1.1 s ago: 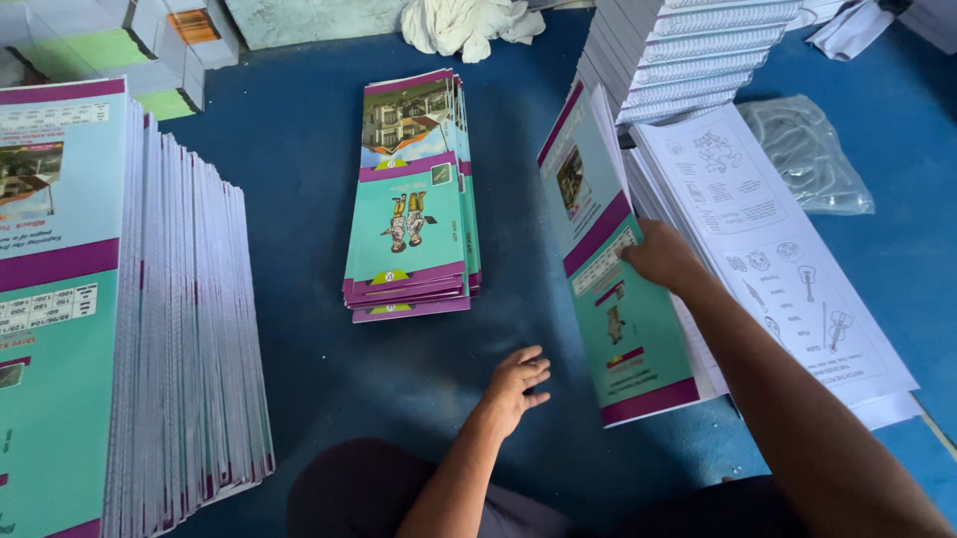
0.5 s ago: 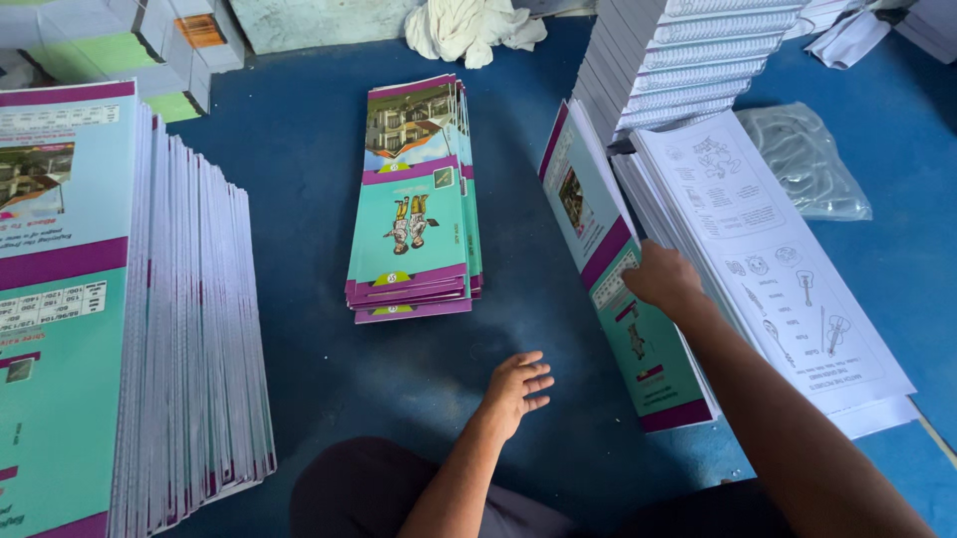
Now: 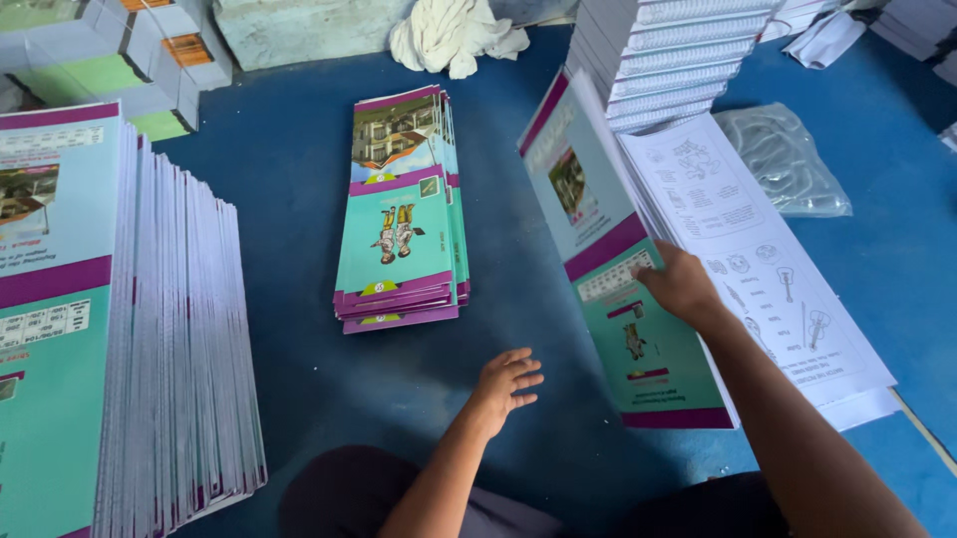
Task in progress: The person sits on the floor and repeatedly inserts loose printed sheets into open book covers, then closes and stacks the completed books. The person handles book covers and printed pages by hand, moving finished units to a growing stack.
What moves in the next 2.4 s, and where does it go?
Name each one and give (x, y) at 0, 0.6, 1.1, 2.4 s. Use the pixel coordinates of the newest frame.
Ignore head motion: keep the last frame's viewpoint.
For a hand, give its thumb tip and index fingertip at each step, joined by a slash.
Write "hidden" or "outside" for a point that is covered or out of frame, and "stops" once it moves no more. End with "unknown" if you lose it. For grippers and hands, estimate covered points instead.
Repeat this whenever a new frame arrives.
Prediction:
teal and purple book cover with printed sheets: (618, 254) (595, 196) (606, 193) (601, 206)
left hand: (528, 359)/(529, 349) (535, 224)/(532, 208) (545, 239)/(546, 225) (526, 321)/(520, 300)
right hand: (637, 267)/(642, 248) (637, 255)/(633, 233) (631, 244)/(639, 219) (604, 332)/(610, 323)

